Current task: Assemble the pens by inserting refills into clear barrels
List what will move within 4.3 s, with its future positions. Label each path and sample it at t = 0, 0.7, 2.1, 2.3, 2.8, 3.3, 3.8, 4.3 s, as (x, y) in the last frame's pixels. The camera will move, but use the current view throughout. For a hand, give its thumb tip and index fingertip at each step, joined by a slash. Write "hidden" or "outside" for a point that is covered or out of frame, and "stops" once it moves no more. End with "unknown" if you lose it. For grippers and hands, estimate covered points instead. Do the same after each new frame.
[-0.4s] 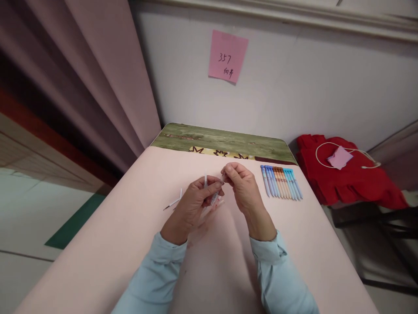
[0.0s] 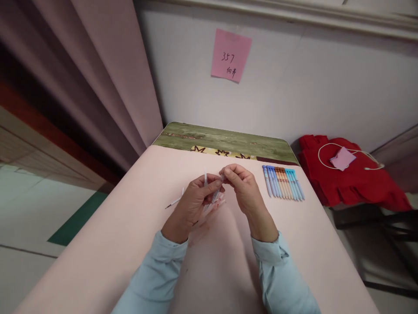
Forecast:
clear pen with grey grip: (206, 185) (191, 176) (223, 185) (224, 184) (224, 185) (224, 185) (223, 185) (196, 175)
clear upper pen barrel: (219, 185) (207, 173) (233, 171) (233, 169) (231, 170) (230, 170) (230, 170) (191, 164)
left hand: (222, 181)/(221, 184) (207, 171)/(204, 170) (230, 187)/(229, 191) (230, 186)/(229, 191) (218, 175)/(230, 188) (218, 175)/(229, 188) (219, 175)/(227, 188) (198, 173)/(201, 175)
right hand: (225, 170)/(223, 175) (208, 182)/(212, 179) (234, 167)/(230, 166) (232, 168)/(226, 169) (230, 173)/(224, 177) (227, 174)/(227, 181) (226, 174)/(226, 183) (217, 177)/(219, 186)

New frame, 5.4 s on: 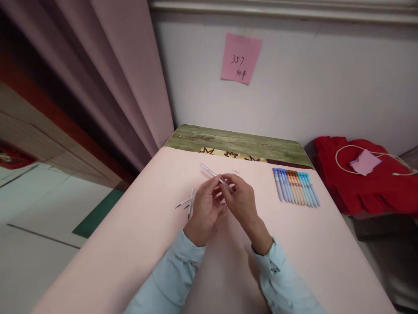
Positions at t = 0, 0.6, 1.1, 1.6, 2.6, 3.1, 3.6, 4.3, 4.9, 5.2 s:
left hand: (220, 178)/(220, 179) (206, 170)/(206, 169) (198, 170)/(198, 173) (209, 173)/(206, 174) (203, 171)/(200, 170) (211, 175)/(201, 167) (210, 175)/(197, 165) (214, 174)/(203, 170) (215, 175)/(208, 173) (214, 174)/(207, 172)
right hand: (223, 184)/(220, 178) (226, 182)/(222, 178) (222, 186)/(218, 182) (223, 188)/(222, 179) (226, 185)/(224, 183) (229, 183)/(227, 175) (227, 185)/(227, 184) (225, 183)/(225, 185) (228, 180)/(227, 189) (228, 188)/(230, 181)

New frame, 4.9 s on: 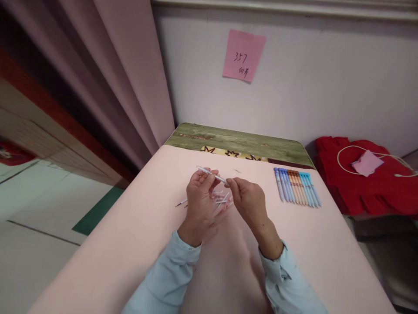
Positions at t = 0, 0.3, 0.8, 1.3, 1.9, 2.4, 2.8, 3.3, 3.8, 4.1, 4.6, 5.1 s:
clear pen with grey grip: (220, 179) (218, 177) (218, 177) (219, 178) (220, 177) (221, 178) (219, 179) (217, 180) (252, 204) (311, 228) (339, 240) (335, 239)
left hand: (216, 174)/(209, 172) (215, 173)/(208, 171) (215, 173)/(208, 172) (216, 174)/(209, 173) (222, 174)/(215, 171) (224, 173)/(226, 178) (223, 174)/(223, 178) (220, 175)/(219, 178) (257, 200)/(250, 199) (274, 212)/(265, 202) (211, 172)/(210, 170) (173, 170)/(171, 167)
right hand: (229, 180)/(228, 188) (229, 187)/(231, 180) (228, 182)/(231, 182) (227, 182)/(230, 187) (225, 184)/(229, 187) (228, 177)/(222, 191) (224, 183)/(223, 192) (223, 186)/(222, 193) (246, 214)/(246, 217) (308, 234)/(306, 232) (337, 241)/(336, 240) (296, 210)/(295, 213)

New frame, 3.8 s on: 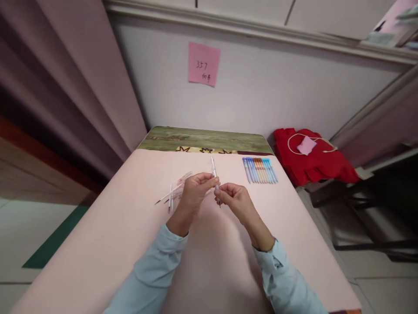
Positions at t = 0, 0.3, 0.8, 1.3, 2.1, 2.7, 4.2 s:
clear pen with grey grip: (216, 181) (264, 195) (287, 202) (284, 201) (278, 199) stops
white pen refill: hidden hidden hidden hidden (169, 192) (169, 192) (163, 168)
left hand: (221, 180)/(218, 181) (234, 186)/(230, 182) (178, 159)/(179, 159) (147, 166)/(145, 165) (162, 183)/(162, 187) (170, 182)/(167, 187) (159, 160)/(156, 165)
right hand: (214, 192)/(216, 196) (265, 202)/(266, 202) (288, 205)/(289, 205) (253, 184)/(254, 187) (225, 167)/(225, 170) (221, 167)/(221, 172) (190, 211)/(188, 213)

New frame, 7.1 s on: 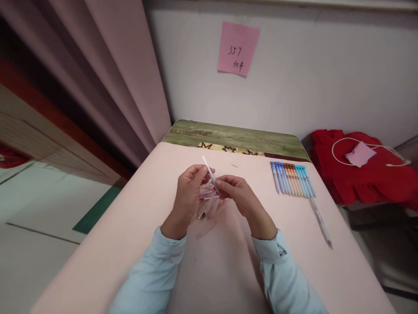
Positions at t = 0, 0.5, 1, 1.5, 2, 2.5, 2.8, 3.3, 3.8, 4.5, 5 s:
white pen refill: (210, 172) (180, 158) (173, 156) (167, 156) (171, 158) (174, 159) (177, 160) (185, 162) (184, 161) (185, 162) (181, 162)
grey pen grip barrel: (216, 186) (187, 169) (181, 168) (176, 168) (177, 170) (179, 171) (179, 172) (185, 174) (183, 174) stops
left hand: (210, 168)/(211, 172) (186, 159)/(186, 161) (175, 156)/(176, 157) (171, 156)/(171, 158) (176, 158)/(175, 156) (178, 160)/(177, 158) (181, 162)/(181, 159) (188, 160)/(190, 163) (187, 161)/(189, 163) (188, 162)/(190, 163) (182, 159)/(186, 159)
right hand: (215, 182)/(213, 185) (246, 174)/(246, 177) (246, 181)/(244, 183) (227, 185)/(225, 186) (224, 187)/(221, 187) (243, 186)/(242, 189) (243, 190)/(241, 190) (237, 193)/(237, 194) (208, 199)/(206, 196) (238, 184)/(234, 183) (233, 183)/(230, 183)

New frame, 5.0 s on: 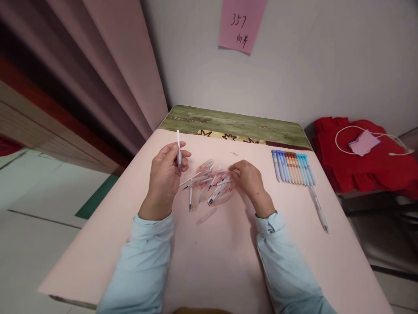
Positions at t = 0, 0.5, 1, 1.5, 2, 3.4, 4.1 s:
white pen refill: (179, 147) (176, 147) (193, 164) (193, 165) (195, 160) (215, 161) (213, 159)
clear upper pen barrel: hidden hidden hidden hidden (221, 168) (230, 157) (237, 155)
left hand: (180, 145)/(184, 145) (179, 145)/(183, 146) (197, 171)/(196, 168) (197, 173)/(197, 167) (206, 168)/(200, 162) (229, 164)/(222, 170) (224, 161)/(220, 170)
right hand: (233, 172)/(230, 171) (219, 174)/(215, 169) (224, 172)/(220, 169) (221, 173)/(218, 170) (223, 167)/(221, 162) (228, 161)/(223, 156) (236, 153)/(236, 148)

